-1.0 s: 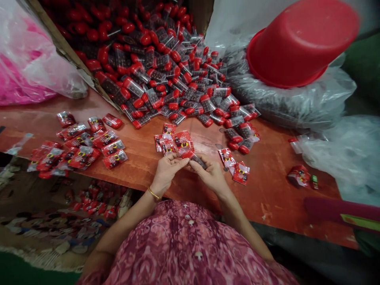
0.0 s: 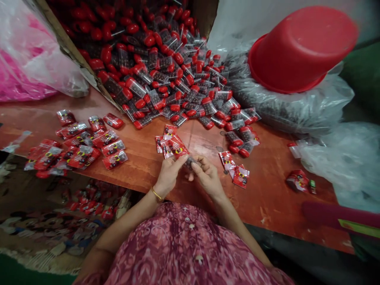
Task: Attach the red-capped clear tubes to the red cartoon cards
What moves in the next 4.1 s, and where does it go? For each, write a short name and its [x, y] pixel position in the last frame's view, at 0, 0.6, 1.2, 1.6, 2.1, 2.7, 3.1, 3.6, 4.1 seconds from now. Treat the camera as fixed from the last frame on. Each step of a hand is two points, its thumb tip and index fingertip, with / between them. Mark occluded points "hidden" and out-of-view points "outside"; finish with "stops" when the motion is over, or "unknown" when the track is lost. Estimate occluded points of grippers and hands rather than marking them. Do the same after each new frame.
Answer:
red-capped clear tube: [188, 162] [175, 157] [170, 155] [120, 145] [112, 147] stops
red cartoon card sleeve: [177, 147] [169, 149] [164, 150] [116, 144] [112, 147] stops
red-capped clear tube: hidden hidden hidden [201, 122] [197, 155] [203, 151] [203, 151] [198, 154] [211, 160]
red cartoon card sleeve: hidden hidden hidden [169, 151] [170, 151] [179, 148] [181, 154] [178, 150] [180, 154]
left hand: [189, 153]/[189, 157] [174, 151]/[178, 156] [170, 153]/[173, 160] [118, 140]/[125, 141] [174, 154]/[172, 148] [178, 146]/[179, 144] [181, 152]/[183, 161] [179, 147]/[176, 151] [179, 147]/[180, 154]
right hand: [192, 162]/[191, 160] [168, 157]/[176, 146] [169, 159]/[173, 154] [196, 124]/[198, 119] [204, 163]/[194, 155] [189, 150]/[186, 150] [187, 151]/[185, 162] [192, 153]/[202, 149] [210, 165]/[209, 155]

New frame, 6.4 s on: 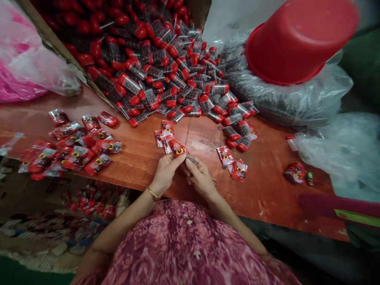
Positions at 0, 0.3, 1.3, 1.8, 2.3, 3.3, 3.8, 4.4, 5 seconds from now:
red-capped clear tube: [190, 160] [186, 160] [108, 147] [100, 155] stops
red cartoon card sleeve: [178, 148] [175, 149] [105, 147] [100, 155] stops
red-capped clear tube: hidden hidden [180, 117] [193, 143] [194, 148] [197, 146] [199, 149] [197, 163] [191, 159]
red cartoon card sleeve: hidden hidden [171, 145] [172, 144] [177, 147] [179, 149] [179, 150] [179, 151] [174, 145]
left hand: [186, 155]/[186, 155] [184, 152]/[184, 153] [117, 147]/[122, 146] [173, 147]/[174, 141] [176, 147]/[178, 145] [180, 149]/[179, 152] [176, 145]/[175, 148] [176, 146]/[177, 149] [188, 152]/[183, 150]
right hand: [187, 161]/[188, 167] [182, 160]/[183, 165] [174, 121]/[179, 115] [197, 148]/[191, 137] [194, 153]/[193, 146] [186, 151]/[185, 161] [197, 152]/[201, 151] [198, 171]/[195, 155] [188, 164]/[189, 150]

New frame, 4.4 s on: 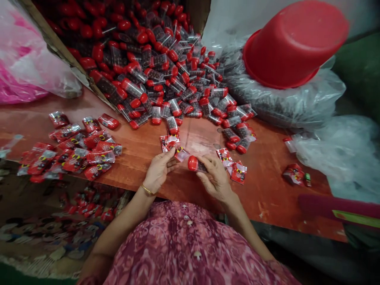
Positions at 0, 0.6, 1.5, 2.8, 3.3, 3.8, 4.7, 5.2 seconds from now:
red-capped clear tube: [198, 165] [191, 161] [184, 156] [118, 134] stops
red cartoon card sleeve: [179, 153] [175, 147] [172, 145] [117, 135] stops
red-capped clear tube: hidden hidden hidden [198, 139] [197, 145] [197, 145] [202, 160] [192, 169]
red cartoon card sleeve: hidden hidden hidden [176, 149] [180, 147] [176, 151] [177, 150] [181, 156]
left hand: [177, 148]/[177, 151] [189, 154]/[184, 151] [185, 150]/[185, 155] [177, 150]/[179, 149] [176, 146]/[178, 142] [178, 153]/[176, 154] [176, 147]/[174, 151] [181, 150]/[180, 152]
right hand: [199, 173]/[195, 156] [189, 166]/[190, 152] [186, 158]/[189, 159] [198, 137]/[196, 133] [180, 148]/[176, 152] [178, 155]/[177, 163] [201, 165]/[201, 162] [193, 173]/[188, 167]

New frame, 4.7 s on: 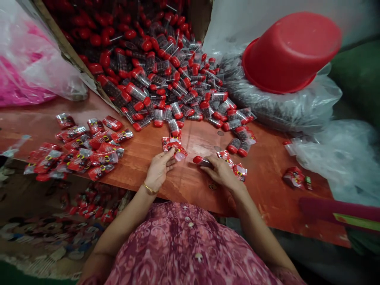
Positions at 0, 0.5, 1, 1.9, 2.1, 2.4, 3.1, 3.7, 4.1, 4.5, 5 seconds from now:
red-capped clear tube: [202, 162] [193, 170] [191, 163] [188, 159] [185, 159] [185, 157] [125, 142] stops
red cartoon card sleeve: [179, 151] [183, 157] [178, 149] [176, 145] [173, 144] [174, 146] [122, 142] stops
red-capped clear tube: [174, 127] [174, 127] [174, 127] [174, 127] [174, 127] [174, 127] [171, 128] [197, 150] [199, 147] stops
left hand: [177, 148]/[175, 152] [183, 151]/[182, 153] [187, 154]/[182, 154] [188, 151]/[188, 150] [184, 149]/[187, 150] [181, 151]/[185, 157] [123, 139]/[134, 138] [178, 152]/[179, 151] [177, 147]/[178, 146] [179, 153]/[180, 162] [180, 155]/[177, 157]
right hand: [202, 167]/[202, 164] [194, 174]/[189, 168] [190, 166]/[187, 162] [185, 160]/[183, 161] [183, 161]/[182, 160] [182, 159]/[182, 159] [171, 135]/[165, 132] [202, 151]/[196, 144] [190, 153]/[186, 154] [185, 151]/[187, 162] [191, 153]/[186, 162]

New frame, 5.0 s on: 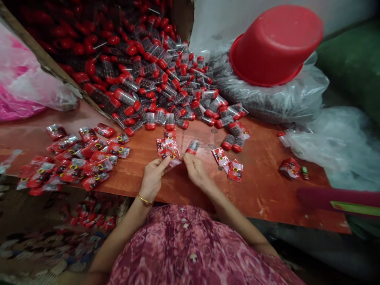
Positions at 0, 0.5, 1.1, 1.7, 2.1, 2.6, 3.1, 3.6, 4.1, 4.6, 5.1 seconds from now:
red-capped clear tube: [192, 148] [195, 155] [185, 166] [182, 158] [177, 158] [170, 159] [174, 158] [100, 145] hidden hidden hidden
red cartoon card sleeve: [172, 157] [172, 153] [172, 154] [170, 146] [166, 145] [164, 146] [169, 149] [96, 145] hidden hidden hidden
bunch of tubes in red cartoon sleeves: [72, 163] [72, 163] [72, 163] [72, 163] [72, 163] [72, 163] [72, 163] [72, 163] [79, 165] [54, 184] hidden
red-capped clear tube: hidden hidden hidden hidden hidden [227, 142] [227, 142] [229, 140] [183, 136] [181, 138] [183, 143]
red-capped clear tube: hidden hidden hidden hidden hidden [236, 144] [236, 144] [239, 141] [191, 133] [190, 134] [192, 140]
left hand: [172, 157]/[170, 160] [168, 150]/[168, 152] [175, 154]/[173, 156] [178, 154]/[177, 153] [174, 150]/[175, 155] [169, 149]/[172, 161] [174, 154]/[176, 163] [90, 142]/[106, 141] [143, 146]/[136, 137] [85, 168]/[85, 160] [176, 154]/[176, 147]
right hand: [184, 155]/[181, 164] [197, 158]/[192, 155] [189, 168]/[185, 168] [181, 159]/[178, 158] [174, 157]/[172, 159] [175, 162]/[172, 162] [172, 159]/[176, 163] [227, 137]/[237, 135] [178, 138]/[185, 128] [177, 140]/[183, 130] [182, 146]/[186, 136]

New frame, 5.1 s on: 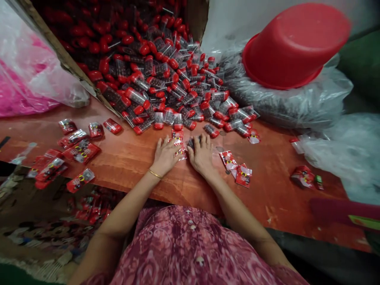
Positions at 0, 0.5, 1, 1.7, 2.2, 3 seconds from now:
left hand: [183, 154]/[184, 147] [176, 153]/[178, 151] [175, 150]/[174, 146] [172, 146]/[170, 143] [181, 154]/[178, 156] [172, 149]/[172, 152]
right hand: [189, 147]/[193, 137] [192, 149]/[192, 143] [187, 148]/[188, 160] [193, 144]/[195, 157] [185, 154]/[185, 165] [202, 145]/[200, 143]

